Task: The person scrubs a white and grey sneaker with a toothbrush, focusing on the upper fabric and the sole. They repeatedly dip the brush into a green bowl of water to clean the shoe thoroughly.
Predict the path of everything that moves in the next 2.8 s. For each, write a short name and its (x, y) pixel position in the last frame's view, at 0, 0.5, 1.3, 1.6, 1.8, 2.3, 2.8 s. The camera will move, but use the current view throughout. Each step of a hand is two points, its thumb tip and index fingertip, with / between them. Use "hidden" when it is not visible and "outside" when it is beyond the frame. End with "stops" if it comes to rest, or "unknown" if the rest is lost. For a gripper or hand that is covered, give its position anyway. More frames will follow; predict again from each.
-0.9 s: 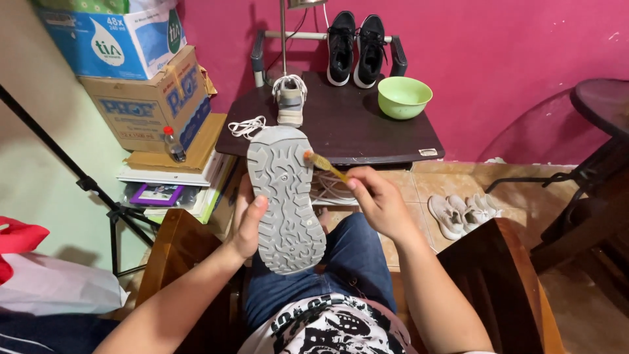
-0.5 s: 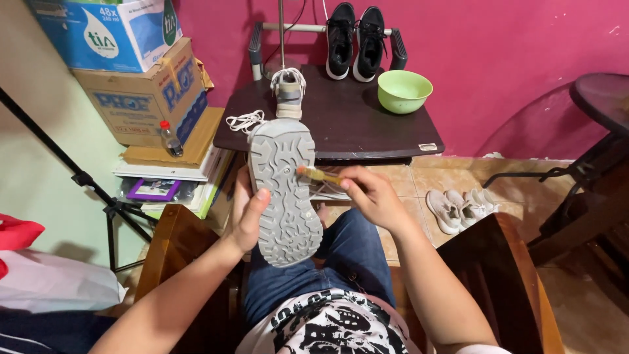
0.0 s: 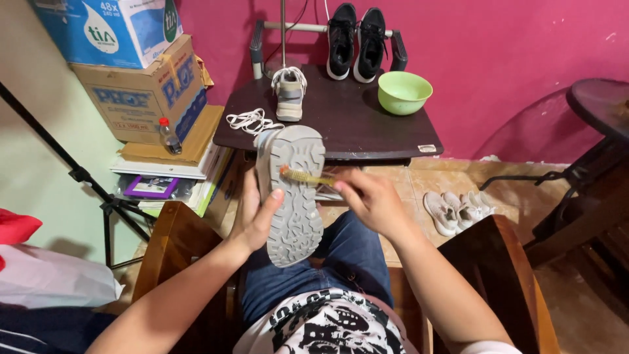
left hand: (281, 192)/(262, 159) (280, 190)/(263, 163) (277, 177)/(261, 159) (266, 162)/(248, 158) (263, 155)/(246, 151) (298, 93)/(287, 82) (309, 64)/(305, 66)
right hand: (337, 186)/(331, 181) (336, 163)/(333, 159) (326, 186)/(327, 185) (330, 196)/(333, 197) (323, 181)/(329, 180) (335, 139)/(348, 139) (348, 123)/(363, 127)

